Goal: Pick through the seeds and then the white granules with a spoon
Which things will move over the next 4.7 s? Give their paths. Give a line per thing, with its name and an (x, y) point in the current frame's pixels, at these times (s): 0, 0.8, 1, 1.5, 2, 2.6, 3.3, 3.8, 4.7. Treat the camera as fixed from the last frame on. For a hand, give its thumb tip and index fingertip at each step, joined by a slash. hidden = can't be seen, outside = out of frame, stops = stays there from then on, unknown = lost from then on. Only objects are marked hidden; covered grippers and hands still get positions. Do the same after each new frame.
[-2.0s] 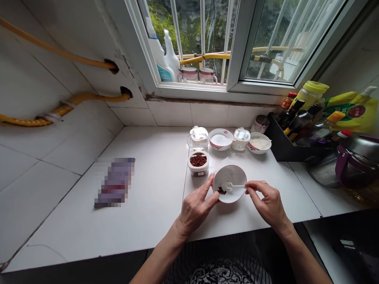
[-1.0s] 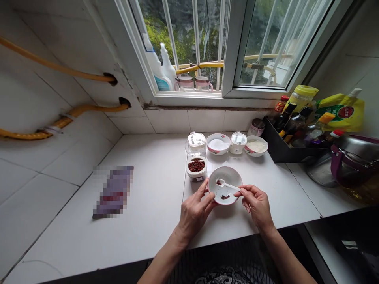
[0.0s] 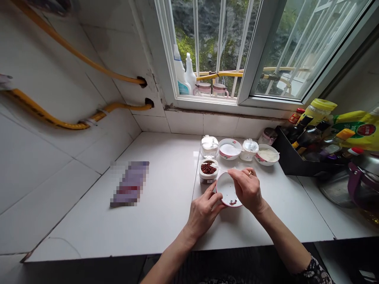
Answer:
white bowl with a few seeds: (229, 190) (236, 191) (238, 193) (236, 192) (236, 192) (230, 191) (232, 189) (235, 191) (170, 181)
small translucent plastic spoon: (220, 167) (246, 193) (241, 198) (235, 192) (236, 173) (217, 167) (223, 169) (240, 197) (171, 187)
left hand: (224, 200)/(222, 199) (222, 202)/(225, 203) (222, 203)/(228, 204) (223, 202)/(225, 203) (227, 204)/(223, 202) (227, 203)/(223, 199) (225, 200)/(222, 199) (226, 203)/(224, 201) (157, 204)/(152, 202)
right hand: (235, 176)/(226, 173) (260, 193)/(253, 195) (252, 196)/(248, 199) (246, 194)/(243, 196) (248, 175)/(246, 176) (231, 173)/(223, 170) (238, 172)/(234, 171) (248, 192)/(246, 192) (247, 185)/(245, 187)

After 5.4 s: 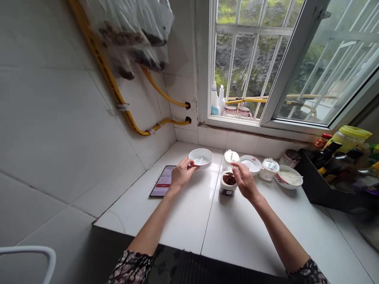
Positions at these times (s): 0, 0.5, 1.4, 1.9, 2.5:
flip-lid jar of dark red seeds: (229, 183) (227, 182) (217, 173) (218, 168) (217, 161)
left hand: (196, 167)/(194, 167) (195, 168)/(193, 168) (197, 169)/(198, 159) (216, 175)/(220, 158) (214, 166)/(218, 153)
right hand: (234, 168)/(229, 165) (231, 188)/(223, 179) (220, 181)/(218, 165) (234, 167)/(231, 146) (231, 168)/(228, 153)

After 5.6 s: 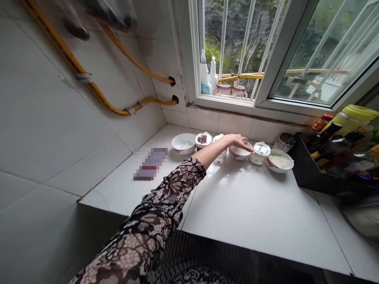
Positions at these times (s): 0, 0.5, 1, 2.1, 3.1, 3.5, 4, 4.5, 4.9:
white bowl with a few seeds: (184, 144) (184, 144) (184, 144) (184, 144) (184, 144) (184, 144) (185, 142) (192, 140) (190, 141)
clear jar with white flip lid: (219, 141) (219, 141) (219, 141) (219, 147) (226, 161) (226, 161) (226, 161) (226, 161) (222, 161)
bowl of white granules: (240, 150) (240, 150) (238, 160) (234, 194) (231, 192) stops
left hand: (253, 152)/(247, 140) (248, 162)/(250, 141) (243, 174)/(246, 154) (244, 211)/(243, 172) (206, 151)/(204, 132) (210, 150)/(209, 133) (192, 153)/(184, 131) (196, 150)/(185, 129) (214, 164)/(214, 144)

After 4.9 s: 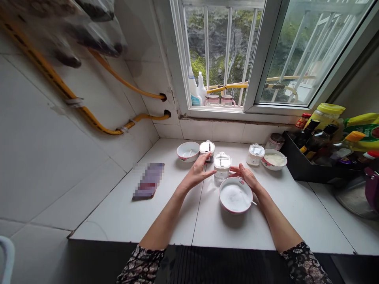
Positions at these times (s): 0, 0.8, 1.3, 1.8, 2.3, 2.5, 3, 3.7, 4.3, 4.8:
clear jar with white flip lid: (222, 166) (212, 171) (208, 172) (209, 173) (211, 173) stops
bowl of white granules: (236, 196) (236, 195) (236, 185) stops
small white plastic spoon: (250, 201) (248, 198) (248, 189) (248, 186) (247, 187) (248, 188) stops
left hand: (214, 170)/(211, 151) (216, 178)/(212, 160) (212, 180)/(207, 161) unknown
right hand: (238, 162)/(228, 168) (238, 183)/(243, 190) (239, 174)/(242, 181) (239, 171)/(239, 174) (238, 172)/(240, 175) (238, 171)/(240, 175) (242, 165)/(242, 177) (242, 166)/(243, 176) stops

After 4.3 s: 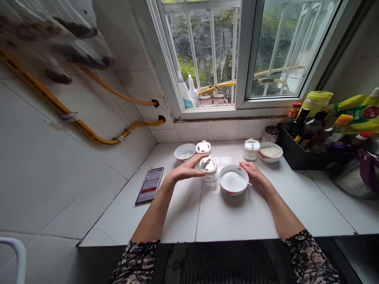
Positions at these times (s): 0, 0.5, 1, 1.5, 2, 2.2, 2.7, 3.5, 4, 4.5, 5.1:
left hand: (206, 173)/(211, 156) (212, 172)/(215, 161) (210, 155)/(208, 156) (206, 146)/(204, 149) (199, 152)/(203, 142) (199, 151)/(206, 143) (198, 154)/(200, 144) (207, 180)/(207, 163) (206, 180)/(208, 164) (204, 181)/(204, 164) (187, 170)/(179, 182)

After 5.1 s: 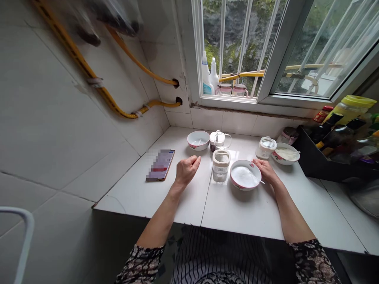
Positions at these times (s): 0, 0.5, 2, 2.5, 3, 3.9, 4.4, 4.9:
small white plastic spoon: (259, 180) (259, 180) (248, 165) stops
left hand: (199, 158)/(190, 167) (220, 177)/(215, 184) (235, 181)/(232, 181) (239, 185)/(234, 183) (238, 184)/(232, 178) stops
right hand: (252, 159)/(251, 167) (256, 188)/(257, 176) (254, 155)/(253, 161) (258, 154)/(256, 159) (260, 154)/(256, 158) (258, 163)/(252, 164) (260, 156)/(256, 158) (255, 157)/(252, 161)

